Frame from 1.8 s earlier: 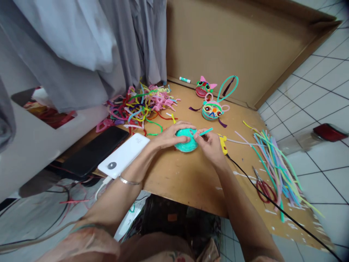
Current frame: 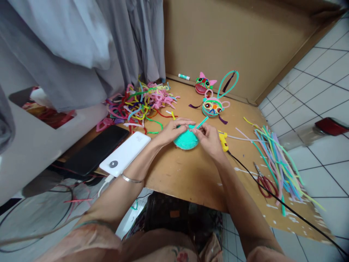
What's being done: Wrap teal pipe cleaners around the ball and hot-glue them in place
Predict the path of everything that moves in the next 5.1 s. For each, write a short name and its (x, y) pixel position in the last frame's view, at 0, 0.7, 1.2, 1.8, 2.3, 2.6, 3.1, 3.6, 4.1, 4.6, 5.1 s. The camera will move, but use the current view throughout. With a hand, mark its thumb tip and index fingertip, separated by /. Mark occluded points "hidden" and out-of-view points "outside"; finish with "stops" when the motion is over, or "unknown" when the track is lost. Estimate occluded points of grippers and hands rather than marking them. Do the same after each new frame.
yellow hot glue gun: (223, 140) (223, 140) (223, 140) (223, 140) (223, 140) (223, 140) (220, 135) (220, 133) (222, 120) (218, 122) (217, 121)
teal pipe cleaner: (201, 124) (202, 125) (203, 125) (203, 125) (205, 125) (207, 126) (201, 129) (201, 134) (202, 133) (201, 136) (201, 125)
left hand: (189, 127)/(196, 126) (192, 125)/(189, 127) (191, 131)/(190, 126) (190, 131)/(192, 127) (190, 131)/(191, 129) (189, 130)/(190, 128) (187, 129)/(188, 126) (189, 131)/(188, 126) (189, 131)/(187, 125) (189, 132)/(186, 124) (186, 126)/(185, 122)
right hand: (191, 130)/(193, 132) (193, 130)/(197, 134) (194, 131)/(198, 134) (194, 131)/(197, 134) (197, 128)/(199, 131) (197, 132)/(199, 131) (219, 135)/(225, 140) (218, 137)/(224, 137) (218, 129)/(227, 124) (216, 131)/(223, 125) (216, 131)/(223, 127)

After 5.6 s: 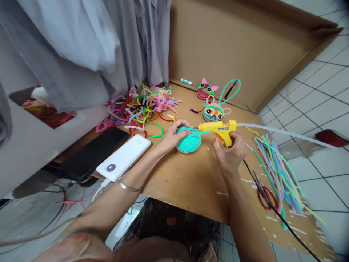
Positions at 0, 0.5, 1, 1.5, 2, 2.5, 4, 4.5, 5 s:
yellow hot glue gun: (220, 129) (221, 129) (219, 129) (217, 129) (214, 124) (214, 124) (217, 122) stops
right hand: (218, 138)/(226, 136) (218, 138)/(226, 135) (217, 138)/(225, 135) (215, 137)/(222, 134) (215, 131)/(219, 128) (214, 132)/(219, 128) (217, 131)/(222, 127) stops

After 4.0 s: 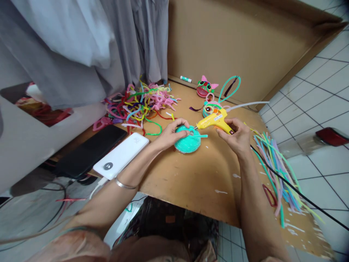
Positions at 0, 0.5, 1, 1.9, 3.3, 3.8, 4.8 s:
yellow hot glue gun: (215, 120) (216, 120) (216, 120) (217, 121) (215, 135) (213, 138) (219, 152)
right hand: (215, 129)/(221, 124) (216, 129)/(221, 124) (217, 129)/(221, 124) (216, 130)/(220, 128) (212, 140)/(217, 137) (208, 141)/(215, 139) (195, 133)/(191, 133)

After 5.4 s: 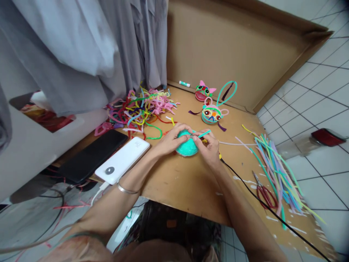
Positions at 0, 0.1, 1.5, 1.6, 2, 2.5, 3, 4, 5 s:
teal pipe cleaner: (204, 135) (204, 135) (200, 128) (199, 128) (201, 128) (197, 127) (198, 128) stops
right hand: (194, 137)/(191, 136) (194, 137)/(191, 136) (190, 136)/(192, 135) (190, 135)/(192, 134) (194, 132)/(196, 134) (189, 132)/(198, 137) (189, 133)/(199, 137) (188, 133)/(197, 137) (191, 132)/(199, 134)

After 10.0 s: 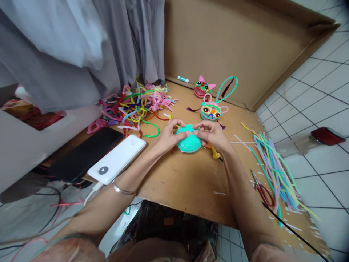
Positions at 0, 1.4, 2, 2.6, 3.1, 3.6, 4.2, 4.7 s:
left hand: (189, 134)/(184, 127) (188, 129)/(186, 131) (189, 132)/(187, 130) (190, 133)/(188, 132) (191, 133)/(189, 132) (191, 134)/(190, 132) (190, 131)/(187, 128) (188, 130)/(188, 128)
right hand: (192, 133)/(192, 130) (192, 133)/(198, 130) (190, 131)/(195, 131) (194, 132)/(196, 133) (195, 133)/(194, 133) (199, 134)/(195, 138) (199, 142)/(191, 134) (189, 146)/(189, 134)

